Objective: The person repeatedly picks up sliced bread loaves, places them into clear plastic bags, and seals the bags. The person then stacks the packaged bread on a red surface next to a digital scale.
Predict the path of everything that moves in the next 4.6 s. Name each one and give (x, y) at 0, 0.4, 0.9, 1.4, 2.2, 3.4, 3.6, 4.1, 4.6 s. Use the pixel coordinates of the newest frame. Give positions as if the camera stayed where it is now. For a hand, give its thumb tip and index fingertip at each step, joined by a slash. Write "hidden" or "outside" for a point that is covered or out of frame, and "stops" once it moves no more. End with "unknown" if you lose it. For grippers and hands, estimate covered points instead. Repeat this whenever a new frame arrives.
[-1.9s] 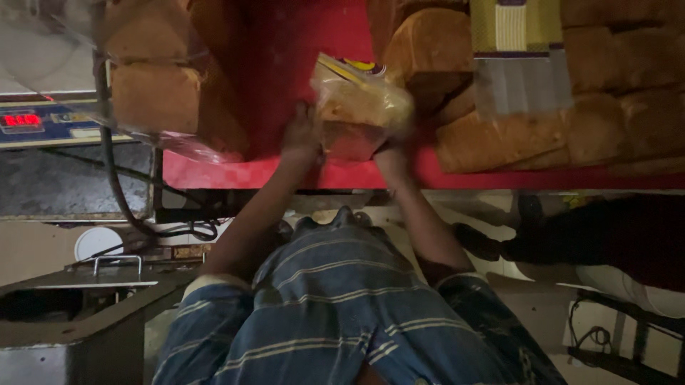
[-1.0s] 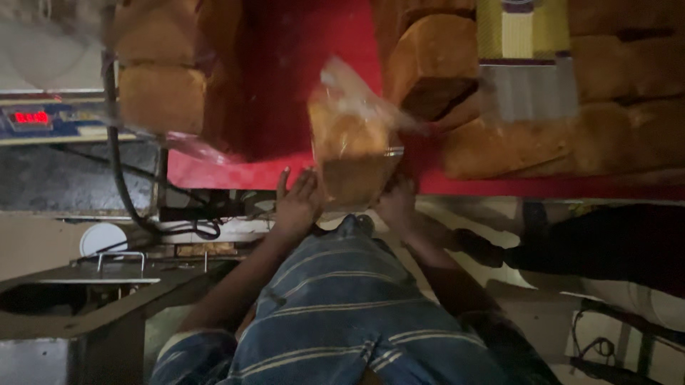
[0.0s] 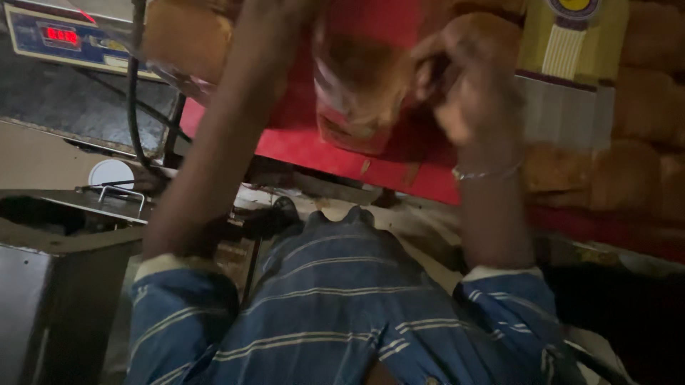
bread loaf in printed clear bag: (361, 86) (366, 108) (380, 54) outside hidden hidden hidden hidden hidden
sliced bread loaf: (487, 37) (487, 37) (487, 37) (487, 37) (487, 37) (455, 75) (443, 88) (388, 85) (388, 85)
printed clear plastic bag: (567, 64) (567, 64) (567, 64) (561, 70) (552, 79) (330, 94) (285, 109) (325, 148) (389, 168)
left hand: (298, 3)/(315, 2) (341, 142)/(310, 104) (304, 56)/(315, 39) (267, 145)/(281, 139) (549, 156)/(566, 118) (187, 112)/(192, 114) (180, 120)/(171, 104) (310, 189)/(304, 185) (308, 151)/(290, 167)
right hand: (457, 33)/(436, 49) (384, 157)/(419, 116) (347, 104)/(359, 75) outside (384, 160)/(425, 139) (426, 101)/(485, 123) (391, 120)/(455, 134) (356, 214)/(363, 193) (360, 223)/(411, 185)

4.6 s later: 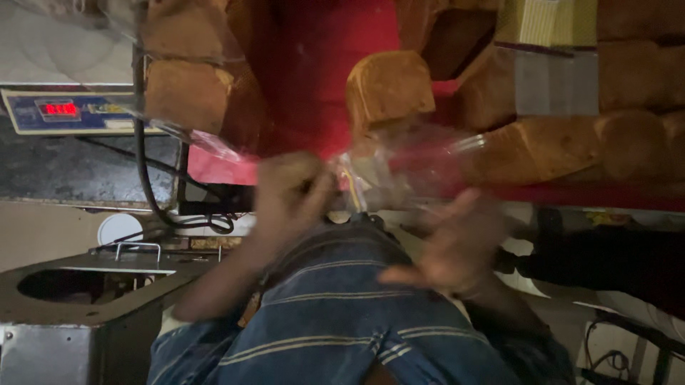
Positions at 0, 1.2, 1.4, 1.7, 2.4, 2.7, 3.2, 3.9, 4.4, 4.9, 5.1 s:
sliced bread loaf: (391, 96) (391, 96) (391, 96) (394, 94) (334, 134) (341, 178) (344, 119) (374, 119) (377, 130) (374, 84) (371, 6)
printed clear plastic bag: (401, 171) (449, 221) (452, 147) (412, 103) (331, 136) (340, 185) (346, 107) (383, 122) (379, 138) (378, 90) (381, 17)
left hand: (332, 173)/(317, 191) (359, 155)/(377, 174) (363, 112)/(367, 116) (344, 83)/(347, 98) (314, 178)/(314, 165) (311, 193)/(312, 176) (327, 183)/(319, 179) outside/(276, 43) (366, 192)/(328, 119) (338, 143)/(321, 109) (332, 143)/(315, 113)
right hand: (398, 232)/(441, 188) (464, 141)/(444, 133) (500, 96)/(477, 82) (447, 91)/(440, 85) (364, 185)/(374, 181) (365, 208)/(375, 206) (367, 190)/(369, 191) (510, 13)/(473, 56) (437, 176)/(431, 150) (344, 134)/(360, 99) (329, 65)/(368, 38)

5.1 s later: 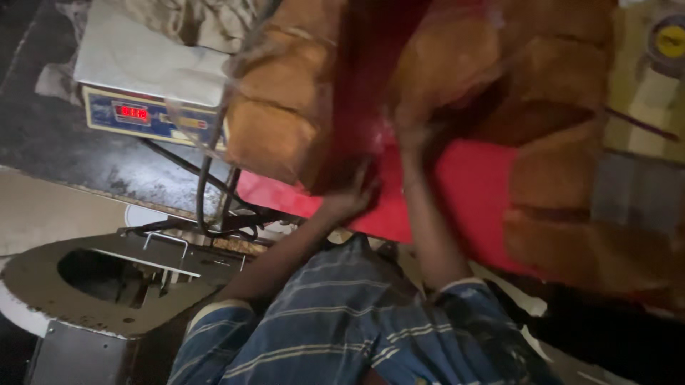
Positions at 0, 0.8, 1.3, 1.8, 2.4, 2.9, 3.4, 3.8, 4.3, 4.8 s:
sliced bread loaf: (447, 66) outside hidden hidden hidden hidden hidden hidden hidden hidden
sliced bread loaf: (551, 86) (551, 86) (551, 86) (551, 86) (551, 86) (533, 103) (521, 105) (434, 160) (446, 181) (451, 189)
printed clear plastic bag: (447, 66) outside hidden hidden hidden hidden hidden hidden hidden hidden
printed clear plastic bag: (648, 112) (648, 112) (648, 112) (648, 112) (627, 127) (383, 197) (367, 205) (363, 210) (334, 222) (337, 227)
left hand: (377, 184)/(366, 153) (381, 189)/(373, 163) (372, 194)/(379, 177) (453, 194)/(461, 174) (580, 177)/(576, 172) (346, 214)/(356, 195) (321, 235)/(314, 231) (306, 222)/(299, 215) (289, 263)/(281, 244) (297, 267)/(274, 234)
right hand: (392, 112)/(436, 93) outside (385, 65)/(413, 44) (409, 241)/(423, 216) (371, 234)/(380, 197) (466, 137)/(542, 139) (455, 136)/(528, 146) (392, 212)/(452, 196) (433, 208)/(482, 132) (446, 230)/(495, 143)

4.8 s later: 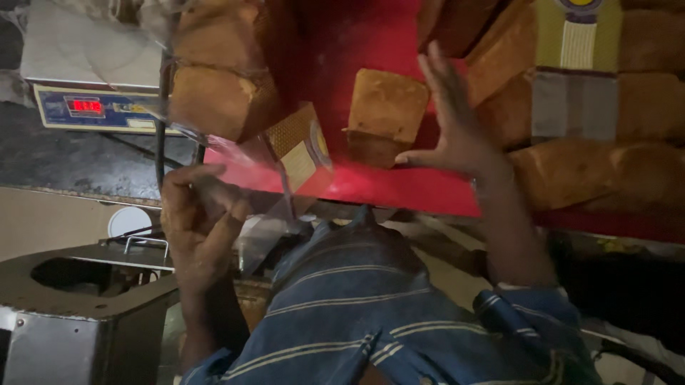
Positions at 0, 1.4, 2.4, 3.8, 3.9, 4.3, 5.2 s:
sliced bread loaf: (385, 114) (385, 114) (392, 117) (382, 153) (384, 179) (381, 180) (426, 128)
printed clear plastic bag: (287, 171) (380, 239) (389, 131) (386, 156) (383, 183) (381, 184) (421, 127)
left hand: (246, 206)/(217, 173) (341, 160)/(342, 174) (354, 69)/(353, 88) (346, 190)/(345, 166) (344, 210)/(345, 178) (341, 212)/(344, 197) (393, 20)/(386, 48)
right hand: (395, 163)/(422, 64) (430, 185)/(412, 209) (435, 98)/(437, 88) (385, 206)/(399, 190) (385, 226)/(396, 216) (389, 219)/(399, 217) (565, 50)/(532, 83)

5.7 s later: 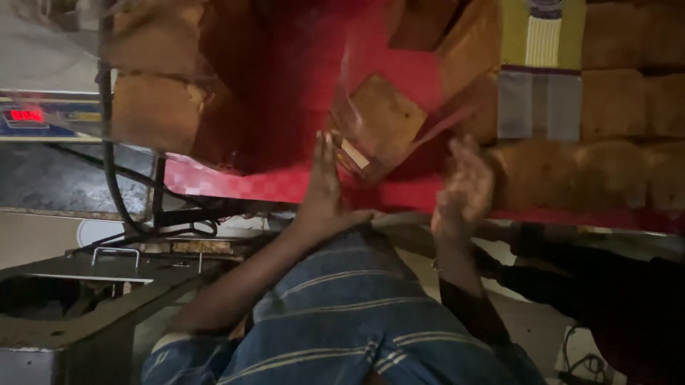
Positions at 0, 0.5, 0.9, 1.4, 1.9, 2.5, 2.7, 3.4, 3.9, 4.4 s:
sliced bread loaf: (377, 126) (378, 83) outside hidden hidden hidden hidden hidden hidden hidden
sliced bread loaf: (423, 21) (423, 21) (423, 21) (423, 21) (423, 21) (423, 21) (423, 21) (424, 5) (387, 54) (387, 54)
printed clear plastic bag: (377, 126) (378, 83) outside hidden hidden hidden hidden hidden hidden hidden
printed clear plastic bag: (541, 59) (541, 59) (541, 59) (541, 59) (512, 69) (512, 54) (378, 64) (263, 190) (305, 172) (389, 162)
left hand: (377, 209)/(326, 132) (327, 153)/(296, 121) (304, 168)/(295, 150) (381, 150)/(382, 122) (503, 146)/(498, 143) (498, 101)/(490, 86) (327, 75)/(333, 93) (226, 196)/(230, 195) (324, 200)/(315, 200) (334, 157)/(310, 179)
right hand: (435, 194)/(456, 151) (348, 126)/(354, 113) outside (347, 164)/(353, 142) (346, 177)/(355, 149) (349, 143)/(376, 112) (366, 100)/(408, 75) (379, 43)/(449, 38) (354, 211)/(358, 194) (352, 232)/(382, 207)

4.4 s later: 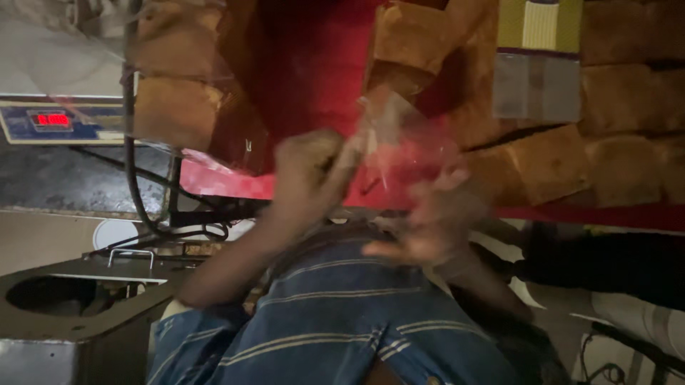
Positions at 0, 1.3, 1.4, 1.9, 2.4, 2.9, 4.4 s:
sliced bread loaf: (407, 51) (407, 51) (407, 51) (416, 51) (391, 97) (372, 201) (388, 105)
printed clear plastic bag: (405, 155) (436, 160) (436, 117) (415, 66) (399, 97) (374, 218) (388, 116)
left hand: (353, 148)/(330, 170) (360, 69)/(369, 63) (374, 30)/(380, 26) (371, 22)/(361, 26) (342, 113)/(345, 94) (322, 216)/(327, 185) (388, 165)/(325, 108)
right hand: (370, 223)/(400, 198) (489, 94)/(471, 108) (489, 76)/(470, 84) (469, 54)/(455, 46) (405, 116)/(406, 104) (384, 216)/(386, 211) (446, 149)/(450, 114)

